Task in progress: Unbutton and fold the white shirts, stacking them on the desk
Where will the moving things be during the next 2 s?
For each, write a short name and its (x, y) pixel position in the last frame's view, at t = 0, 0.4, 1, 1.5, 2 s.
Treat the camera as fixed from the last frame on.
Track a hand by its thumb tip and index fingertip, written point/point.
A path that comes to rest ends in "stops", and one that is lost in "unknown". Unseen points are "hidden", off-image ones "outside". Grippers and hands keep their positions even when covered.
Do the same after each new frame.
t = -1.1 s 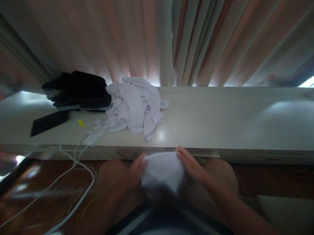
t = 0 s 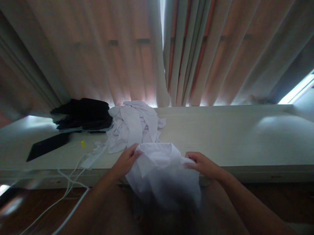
white collared shirt: (163, 175) (170, 173) (170, 144) (170, 155) (173, 155)
left hand: (142, 151)/(144, 151) (141, 154)/(144, 160) (152, 105)/(153, 107) (162, 133)/(164, 129) (169, 132)/(171, 127)
right hand: (183, 165)/(190, 166) (196, 166)/(202, 165) (186, 111)/(190, 107) (180, 129)/(181, 125) (179, 128)/(181, 123)

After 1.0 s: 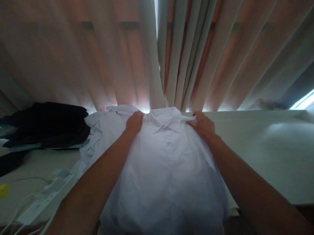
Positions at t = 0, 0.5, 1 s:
white collared shirt: (166, 173) (167, 181) (170, 181)
left hand: (141, 114)/(142, 115) (156, 149)/(159, 142) (164, 147)/(168, 139)
right hand: (189, 122)/(194, 116) (180, 142)/(180, 137) (178, 140)/(180, 134)

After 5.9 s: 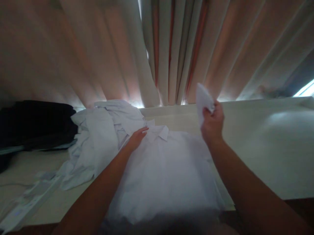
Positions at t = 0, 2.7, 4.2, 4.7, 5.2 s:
left hand: (145, 133)/(148, 130) (116, 161)/(115, 147) (128, 142)/(125, 142) (133, 157)/(123, 145) (122, 171)/(127, 162)

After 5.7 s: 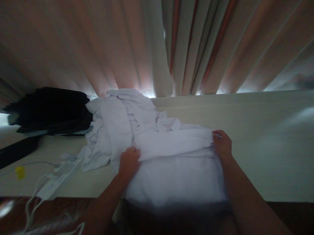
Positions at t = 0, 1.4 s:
left hand: (136, 159)/(137, 157) (148, 127)/(147, 125)
right hand: (214, 135)/(213, 132) (201, 147)/(202, 138)

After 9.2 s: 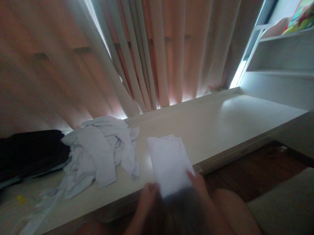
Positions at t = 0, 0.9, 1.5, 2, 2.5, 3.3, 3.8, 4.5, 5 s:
white collared shirt: (170, 166) (154, 129) (157, 174) (154, 172) (159, 171) (160, 156) (160, 158) (168, 141) (182, 115)
left hand: (160, 183)/(156, 186) (141, 126)/(139, 124) (145, 188)/(146, 187) (131, 188)/(134, 176) (143, 178)/(147, 171) unknown
right hand: (187, 170)/(186, 174) (167, 123)/(167, 124) (175, 179)/(176, 180) (178, 190)/(173, 178) (174, 171)/(174, 170) (169, 139)/(170, 139) (159, 158)/(160, 149) (158, 159)/(157, 150) (175, 121)/(176, 118)

